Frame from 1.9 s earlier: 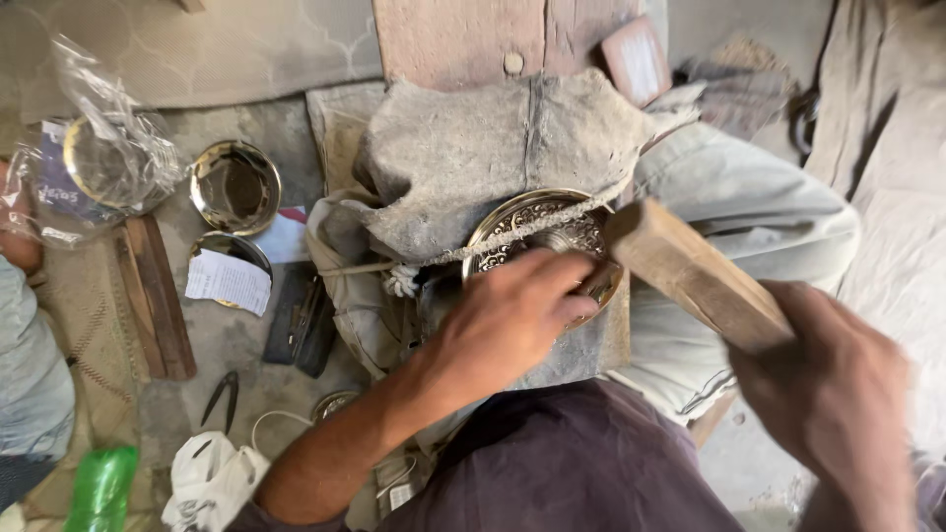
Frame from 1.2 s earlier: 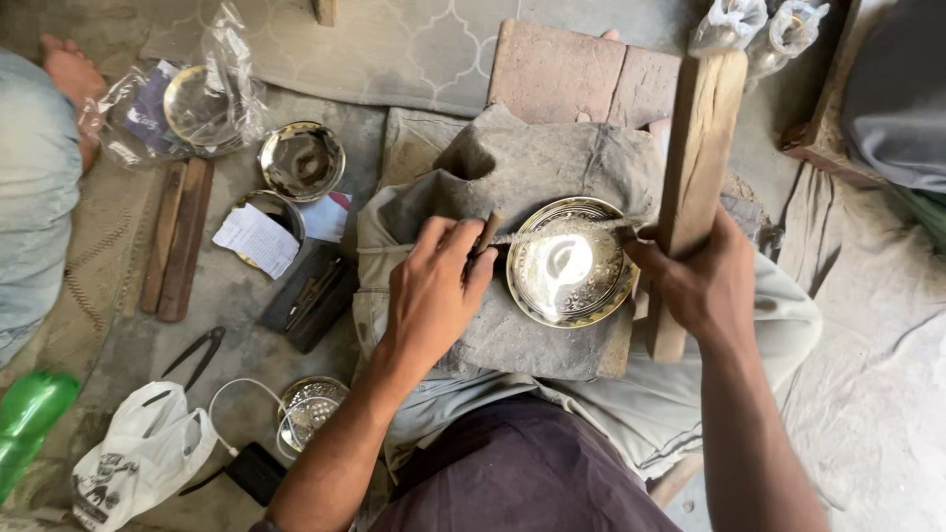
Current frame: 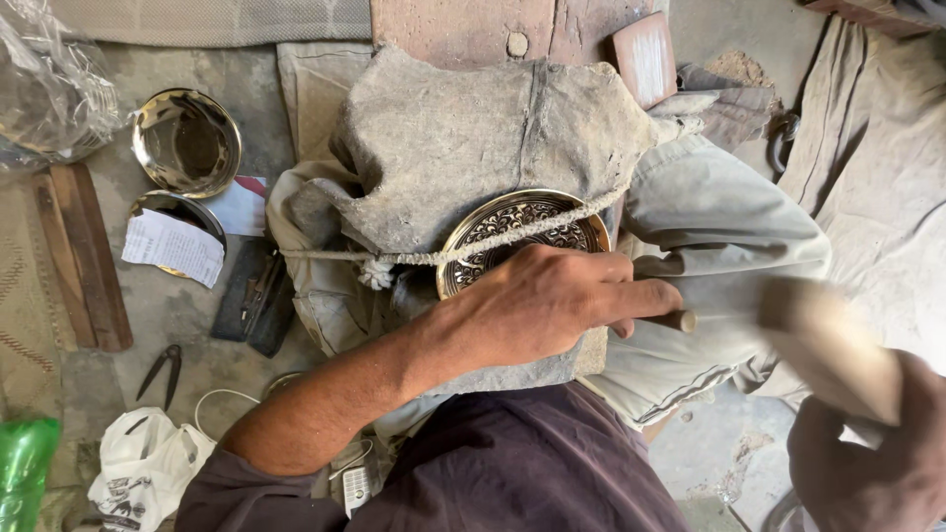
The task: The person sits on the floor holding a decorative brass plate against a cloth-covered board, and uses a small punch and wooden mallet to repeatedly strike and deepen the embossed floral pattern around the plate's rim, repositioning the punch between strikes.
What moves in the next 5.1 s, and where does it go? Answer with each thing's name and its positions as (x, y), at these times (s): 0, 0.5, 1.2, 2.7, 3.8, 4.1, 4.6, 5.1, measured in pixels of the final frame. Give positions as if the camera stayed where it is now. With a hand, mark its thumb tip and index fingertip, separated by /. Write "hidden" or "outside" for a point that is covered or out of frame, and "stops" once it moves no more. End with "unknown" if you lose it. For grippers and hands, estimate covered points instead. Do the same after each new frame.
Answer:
small metal punch: (665, 318) (665, 310) (628, 275) (653, 328) (610, 285) (646, 369) (649, 361) (639, 327)
wooden block mallet: (843, 362) (887, 358) (866, 272) (766, 356) (778, 308) (825, 420) (811, 454) (743, 376)
left hand: (626, 301)/(684, 301) (613, 306)/(670, 296) (620, 304)/(625, 268) (596, 317)/(651, 313) (602, 325)/(597, 283) (603, 339)/(655, 346) (599, 341)/(651, 343) (599, 349)/(622, 320)
right hand: (820, 387)/(896, 365) (836, 397)/(853, 378) (818, 332)/(838, 309) (795, 398)/(807, 372) (809, 364)/(811, 317) (773, 425)/(800, 403) (753, 439)/(763, 427) (747, 418)/(769, 396)

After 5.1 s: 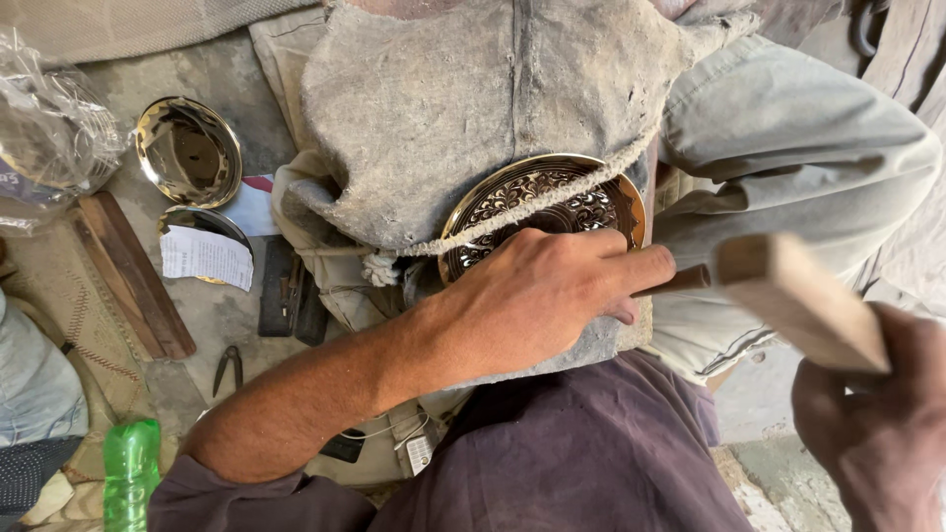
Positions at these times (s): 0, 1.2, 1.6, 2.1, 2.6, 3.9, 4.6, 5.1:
engraved brass plate: (542, 233) (542, 233) (538, 226) (467, 258) (512, 234) (504, 236) stops
small metal punch: (677, 281) (639, 270) (418, 236) (369, 217) (344, 116) (410, 229) (428, 263) (469, 310)
wooden block mallet: (810, 307) (767, 259) (621, 377) (621, 377) (621, 377) hidden hidden hidden
knotted white rope: (473, 232) (473, 232) (441, 203) (365, 205) (412, 247) (412, 247) (452, 246) (450, 254)
left hand: (633, 309)/(657, 276) (621, 300)/(615, 260) (443, 253)/(422, 250) (406, 212)/(371, 187) (365, 74)/(338, 95) (473, 280)/(404, 225) (447, 258)/(411, 246) (526, 346)/(489, 297)
right hand: (816, 356)/(842, 331) (807, 325)/(831, 266) (576, 271)/(644, 165) (504, 257)/(568, 126) (531, 277)/(592, 190) (561, 205)/(606, 194) (587, 169)/(613, 127) (605, 211)/(595, 181)

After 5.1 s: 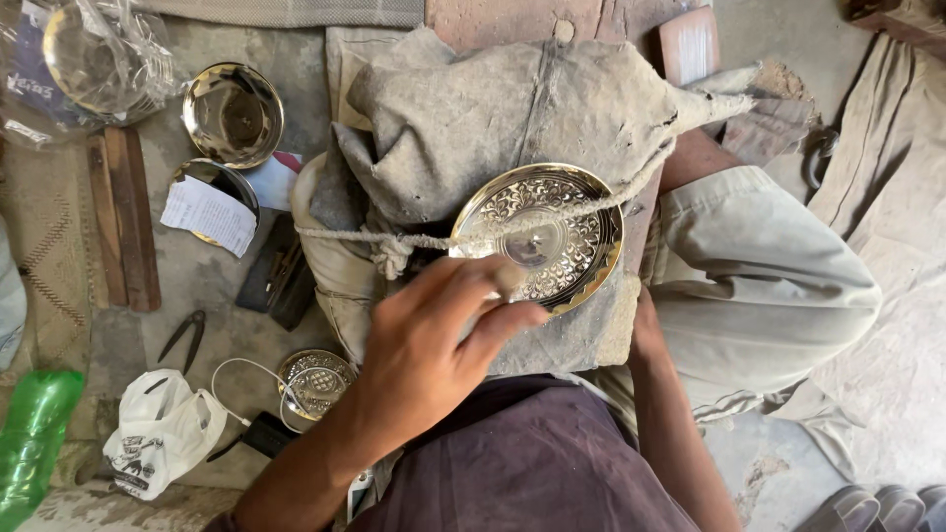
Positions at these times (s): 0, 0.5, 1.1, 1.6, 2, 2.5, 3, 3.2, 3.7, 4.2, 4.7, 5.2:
small metal punch: (500, 281) (652, 281) (667, 340) (659, 317) (650, 303) (629, 281) (601, 265) (602, 274) (623, 374) (629, 364) (627, 329) (619, 294)
wooden block mallet: hidden (859, 391) (782, 400) (835, 424) (815, 392) (807, 318) (726, 302) (717, 306) (770, 470) (734, 450) (701, 383) (748, 356)
left hand: (541, 321)/(518, 275) (624, 317)/(666, 265) (624, 315)/(683, 313) (611, 314)/(662, 299) (598, 313)/(643, 290) (590, 304)/(615, 274) (589, 305)/(580, 269) (592, 312)/(592, 272) (589, 355)/(630, 355) (589, 341)/(630, 341) (587, 320)/(620, 306) (581, 314)/(603, 286)
right hand: (604, 254)/(598, 231) (765, 397)/(816, 374) (805, 419)/(832, 415) (781, 420)/(794, 412) (759, 394)/(745, 394) (756, 369)/(770, 344) (763, 360)/(775, 335) (766, 371)/(779, 347) (714, 432)/(738, 433) (700, 437)/(730, 440) (709, 423)/(725, 415) (702, 413)/(723, 395)

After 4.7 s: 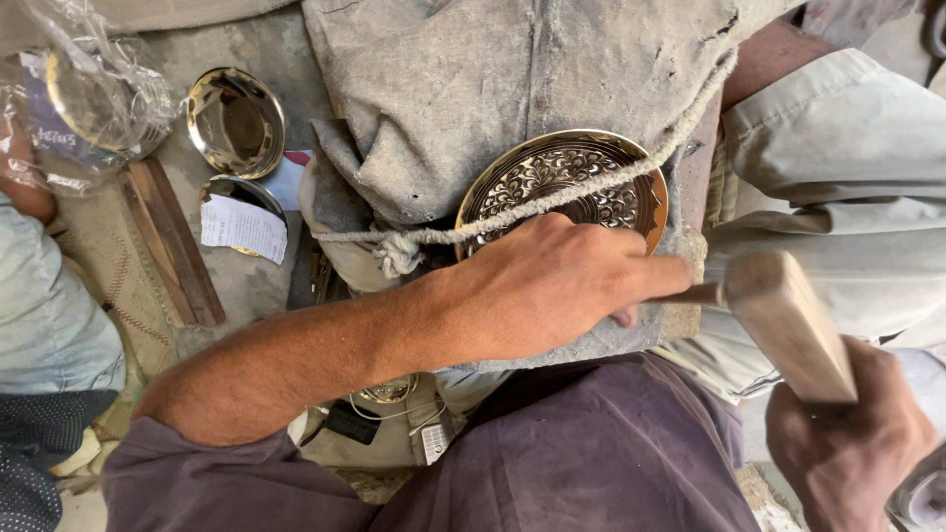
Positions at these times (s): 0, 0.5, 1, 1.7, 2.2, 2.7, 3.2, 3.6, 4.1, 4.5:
engraved brass plate: (562, 210) (562, 210) (562, 210) (562, 210) (542, 205) (554, 214) stops
small metal punch: (690, 294) (676, 254) (652, 244) (442, 210) (430, 166) (571, 212) (722, 204) (751, 253) (736, 239) (701, 217)
wooden block mallet: (791, 328) (853, 291) (913, 245) (671, 360) (671, 360) (674, 390) outside outside outside outside
knotted white rope: (500, 220) (500, 220) (500, 220) (477, 202) (474, 184) (492, 216) stops
left hand: (638, 289)/(678, 268) (631, 283)/(654, 246) (623, 284)/(621, 247) (454, 243)/(428, 206) (441, 197)/(419, 171) (597, 247)/(571, 199) (697, 250)/(723, 190) (673, 245)/(760, 237) (667, 249)/(738, 223) (662, 249)/(693, 208)
right hand: (805, 375)/(826, 366) (795, 367)/(821, 343) (816, 332)/(841, 297) (715, 254)/(736, 222) (636, 116)/(659, 90) (635, 287)/(675, 221) (895, 325)/outside outside (932, 332)/outside outside

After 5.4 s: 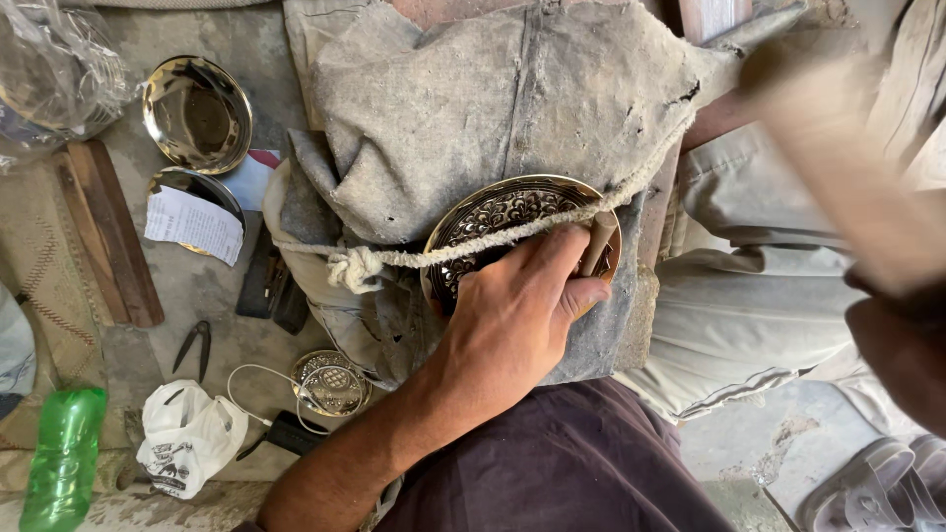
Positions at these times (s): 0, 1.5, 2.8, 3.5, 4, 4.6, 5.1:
small metal punch: (596, 247) (655, 298) (649, 384) (642, 353) (626, 307) (594, 282) (609, 327)
wooden block mallet: (850, 177) (833, 328) (793, 457) (767, 440) (759, 343) (754, 311) (788, 355)
left hand: (608, 293)/(592, 241) (609, 318)/(647, 287) (608, 355)/(650, 357) (587, 335)/(627, 327) (578, 323)/(601, 300) (570, 318)/(562, 292) (569, 334)/(590, 319)
right hand: (854, 305)/(856, 287) (777, 390)/(787, 379) (738, 426)/(758, 422) (712, 425)/(741, 421) (729, 391)/(741, 358) (743, 369)/(757, 349) (727, 394)/(748, 384)

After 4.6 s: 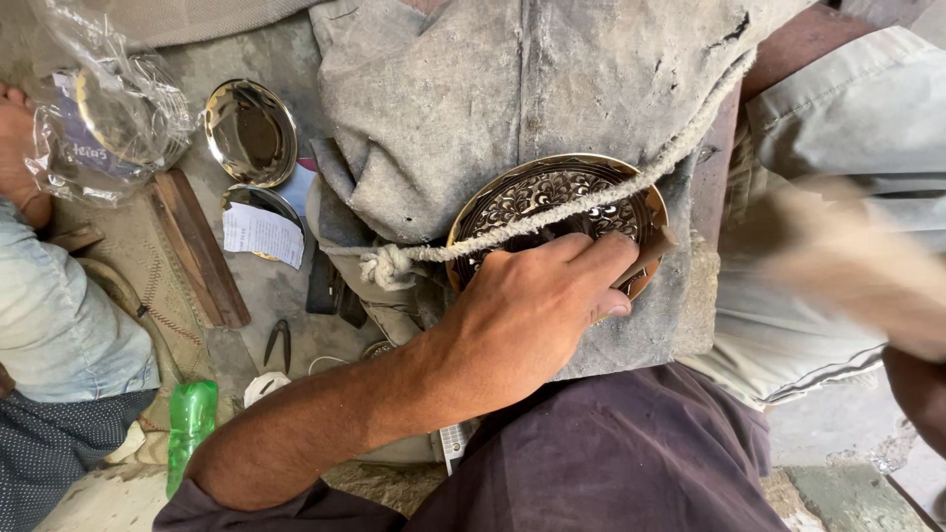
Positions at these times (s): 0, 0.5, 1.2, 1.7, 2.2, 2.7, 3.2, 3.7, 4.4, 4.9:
small metal punch: (646, 257) (668, 307) (685, 371) (678, 326) (657, 286) (649, 305) (708, 316) (710, 332) (693, 302) (633, 281)
wooden block mallet: (865, 273) (913, 323) (858, 459) (789, 363) (872, 340) (770, 333) (925, 400) (888, 418) (856, 329) (932, 319)
left hand: (621, 299)/(610, 272) (622, 316)/(646, 299) (635, 344)/(671, 340) (636, 314)/(657, 307) (616, 323)/(617, 292) (614, 339)/(625, 297) (648, 326)/(709, 292) (649, 330)/(704, 314) (636, 321)/(693, 277) (622, 324)/(626, 278)
right hand: (853, 342)/(872, 317) (832, 372)/(859, 360) (783, 417)/(830, 409) (788, 404)/(822, 378) (780, 420)/(791, 387) (797, 400)/(824, 349) (834, 407)/(854, 368) (832, 408)/(834, 385) (830, 382)/(865, 352) (852, 386)/(867, 368)

